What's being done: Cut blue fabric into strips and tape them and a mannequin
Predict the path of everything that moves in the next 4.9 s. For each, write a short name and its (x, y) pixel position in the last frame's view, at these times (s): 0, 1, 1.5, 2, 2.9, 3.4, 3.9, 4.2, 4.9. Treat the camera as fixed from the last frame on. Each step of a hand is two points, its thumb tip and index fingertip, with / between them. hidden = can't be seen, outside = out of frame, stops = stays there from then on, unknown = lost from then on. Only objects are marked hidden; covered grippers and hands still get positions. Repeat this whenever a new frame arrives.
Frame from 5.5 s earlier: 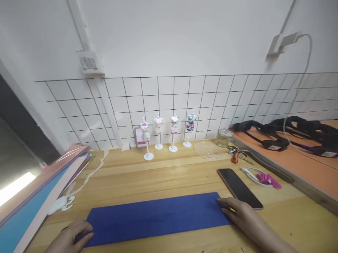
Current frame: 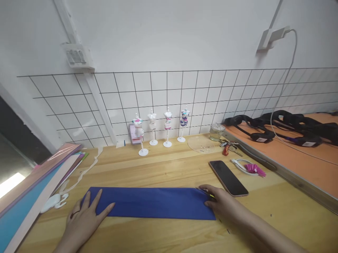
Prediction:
blue fabric sheet: (153, 202) (145, 202) (143, 208) (150, 217) (153, 213) (155, 199) (145, 198) stops
yellow and black thread snips: (207, 194) (210, 196) (221, 214) (213, 215) (210, 174) (203, 163) (217, 243) (217, 243) (242, 217)
left hand: (105, 208)/(103, 194) (86, 212)/(85, 208) unknown
right hand: (209, 201)/(199, 188) (207, 198)/(201, 194) (218, 221)/(216, 224) (215, 212)/(204, 210) (205, 179)/(204, 181) (199, 165)/(196, 164) (220, 226)/(203, 213) (194, 237)/(179, 218) (235, 220)/(236, 202)

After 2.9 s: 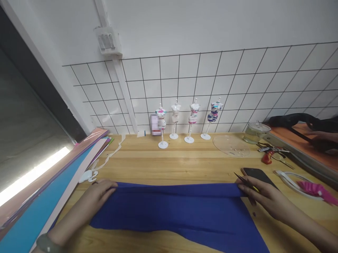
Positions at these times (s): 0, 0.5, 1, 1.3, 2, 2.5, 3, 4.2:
blue fabric sheet: (174, 211) (175, 196) (165, 192) (168, 192) (166, 191) (168, 192) (165, 192) (170, 185)
yellow and black thread snips: (248, 184) (238, 168) outside outside (298, 252) (304, 240) stops
left hand: (118, 188)/(120, 189) (136, 189)/(137, 175) (121, 214)/(139, 204) (145, 217)/(150, 212) (155, 225)/(162, 215) (162, 220)/(164, 216) (135, 216)/(146, 214) (121, 183)/(120, 184)
right hand: (240, 189)/(237, 190) (232, 170)/(226, 168) outside/(236, 229) outside/(204, 225) (283, 252)/(285, 228) (199, 228)/(191, 209) (252, 231)/(240, 227) (234, 193)/(239, 203)

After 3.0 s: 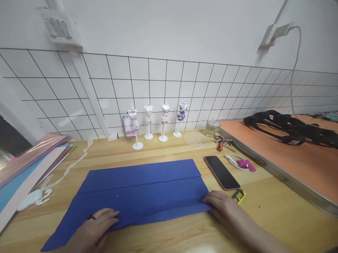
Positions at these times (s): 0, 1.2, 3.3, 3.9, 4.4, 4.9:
blue fabric sheet: (138, 193) (145, 184) (146, 186) (144, 187) (141, 188) (147, 189)
left hand: (105, 228)/(118, 222) (85, 196)/(85, 197) (80, 196)/(81, 187) (83, 200)/(88, 197) (171, 239)/(168, 201) (164, 232)/(165, 200)
right hand: (209, 204)/(202, 204) (198, 178)/(202, 186) (206, 186)/(201, 179) (191, 192)/(177, 187) (194, 192)/(176, 187) (164, 226)/(159, 198)

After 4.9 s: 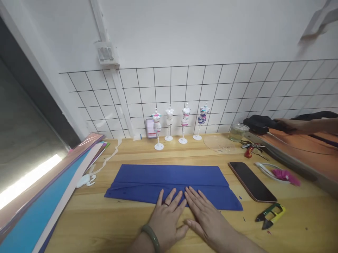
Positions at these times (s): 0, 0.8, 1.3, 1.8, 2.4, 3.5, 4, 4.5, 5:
blue fabric sheet: (171, 185) (171, 184) (165, 182) (170, 183) (172, 185) (165, 185) (170, 184) (167, 183) (163, 183)
left hand: (188, 227)/(188, 198) (130, 204)/(131, 186) (128, 203)/(130, 187) (123, 201)/(124, 187) (117, 187)/(115, 179) unknown
right hand: (188, 222)/(183, 195) (192, 222)/(185, 196) (184, 239)/(180, 201) (225, 216)/(220, 196) (220, 197)/(220, 196) (222, 186)/(221, 191) (222, 192)/(220, 191) (228, 192)/(222, 187) (229, 190)/(223, 187)

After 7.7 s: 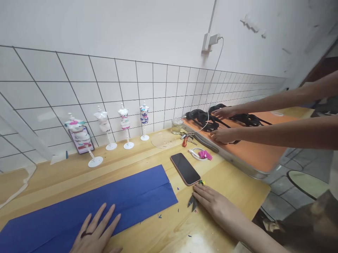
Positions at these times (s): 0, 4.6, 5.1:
blue fabric sheet: (95, 211) hidden outside

